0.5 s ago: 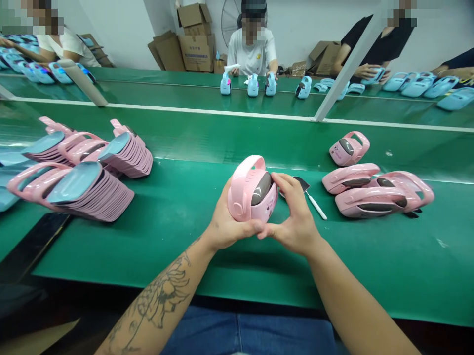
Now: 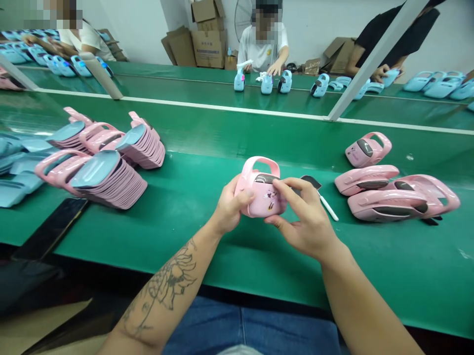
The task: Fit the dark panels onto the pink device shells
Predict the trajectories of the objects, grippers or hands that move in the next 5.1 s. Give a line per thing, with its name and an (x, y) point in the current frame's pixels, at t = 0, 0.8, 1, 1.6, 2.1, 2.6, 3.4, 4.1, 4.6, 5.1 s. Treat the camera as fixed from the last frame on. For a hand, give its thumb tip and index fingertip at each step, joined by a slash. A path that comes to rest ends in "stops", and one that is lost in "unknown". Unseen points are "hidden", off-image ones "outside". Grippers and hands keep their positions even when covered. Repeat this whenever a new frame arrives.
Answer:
pink device shell with handle: (261, 189) (261, 191) (259, 191) (249, 180) (252, 180) (246, 189) (240, 193) (279, 155) (294, 141) (294, 141)
stack of dark panels with pink edges: hidden hidden hidden hidden hidden hidden (273, 190) (257, 193) (251, 188) (260, 185)
left hand: (253, 192)/(260, 174) (277, 216)/(265, 176) (275, 214)/(263, 176) (231, 183)/(250, 166) (222, 176)/(242, 164) (205, 165)/(237, 177) unknown
right hand: (265, 217)/(273, 181) (270, 220)/(278, 185) (265, 219)/(274, 186) (276, 180)/(250, 191) (259, 207)/(255, 180) (247, 211)/(257, 177) (242, 217)/(252, 182) unknown

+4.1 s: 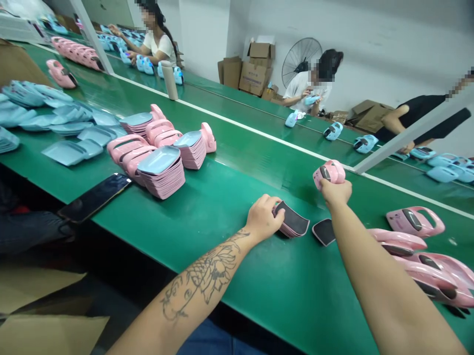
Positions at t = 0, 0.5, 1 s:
pink device shell with handle: (312, 191) (325, 181) (325, 181)
stack of dark panels with pink edges: (292, 221) (292, 216) (310, 218)

